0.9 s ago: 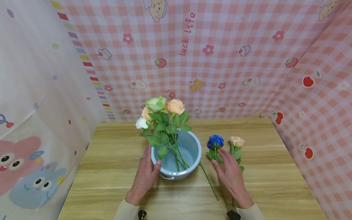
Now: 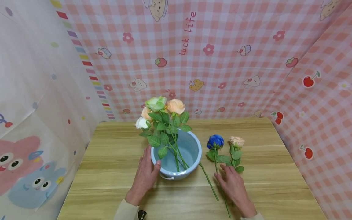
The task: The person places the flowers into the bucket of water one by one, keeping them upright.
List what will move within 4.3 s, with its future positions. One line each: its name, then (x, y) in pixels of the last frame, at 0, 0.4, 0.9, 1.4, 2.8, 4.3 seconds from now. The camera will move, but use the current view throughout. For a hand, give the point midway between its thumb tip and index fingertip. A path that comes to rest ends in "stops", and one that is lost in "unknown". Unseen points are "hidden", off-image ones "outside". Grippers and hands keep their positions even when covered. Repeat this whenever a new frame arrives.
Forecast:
blue rose: (216, 161) (216, 161) (216, 161) (217, 159) (225, 135) (213, 110)
right hand: (215, 167) (215, 171) (215, 173) (217, 172) (221, 154) (207, 134)

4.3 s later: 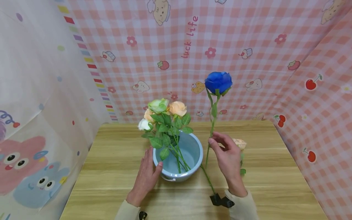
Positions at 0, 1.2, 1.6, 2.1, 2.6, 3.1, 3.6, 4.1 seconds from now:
blue rose: (214, 112) (195, 111) (192, 117) (190, 121) (187, 124) (180, 124) (179, 125) (176, 127)
right hand: (208, 136) (192, 132) (190, 136) (188, 139) (185, 141) (182, 140) (180, 141) (177, 143)

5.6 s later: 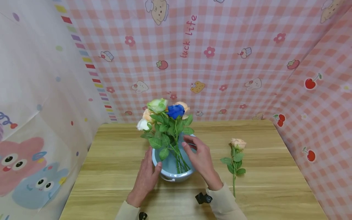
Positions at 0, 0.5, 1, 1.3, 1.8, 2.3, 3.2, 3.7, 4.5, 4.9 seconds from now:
blue rose: (203, 168) (203, 168) (203, 168) (203, 168) (203, 168) (203, 168) (203, 168) (203, 167) (205, 157) (208, 149)
right hand: (182, 139) (194, 146) (203, 153) (205, 157) (206, 165) (206, 170) (208, 179) (210, 179) (212, 176) (213, 170)

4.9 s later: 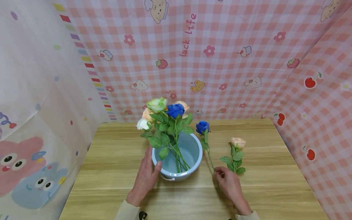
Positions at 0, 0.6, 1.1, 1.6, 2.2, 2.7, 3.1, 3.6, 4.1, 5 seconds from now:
blue rose: (207, 149) (210, 140) (210, 133) (210, 127) (205, 121) (202, 117) (195, 116) (187, 122) (183, 126) (172, 130)
right hand: (213, 169) (213, 163) (212, 157) (211, 153) (205, 147) (201, 142) (194, 141) (189, 145) (186, 146) (180, 147)

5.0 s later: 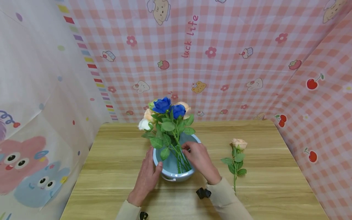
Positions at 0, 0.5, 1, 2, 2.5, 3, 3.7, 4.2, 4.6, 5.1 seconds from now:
blue rose: (173, 131) (168, 134) (167, 135) (162, 154) stops
right hand: (181, 148) (179, 151) (179, 153) (190, 143) (210, 143) (228, 147) (237, 161) (236, 169) (234, 173) (233, 175)

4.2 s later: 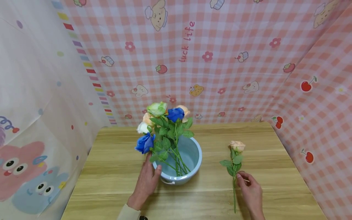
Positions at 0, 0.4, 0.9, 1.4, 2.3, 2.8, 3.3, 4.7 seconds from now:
peach rose: (234, 166) (234, 166) (234, 166) (235, 166) (237, 165) (238, 161) (240, 153) (235, 136)
right hand: (234, 170) (233, 175) (231, 177) (231, 179) (232, 177) (235, 172) (236, 167) (229, 154)

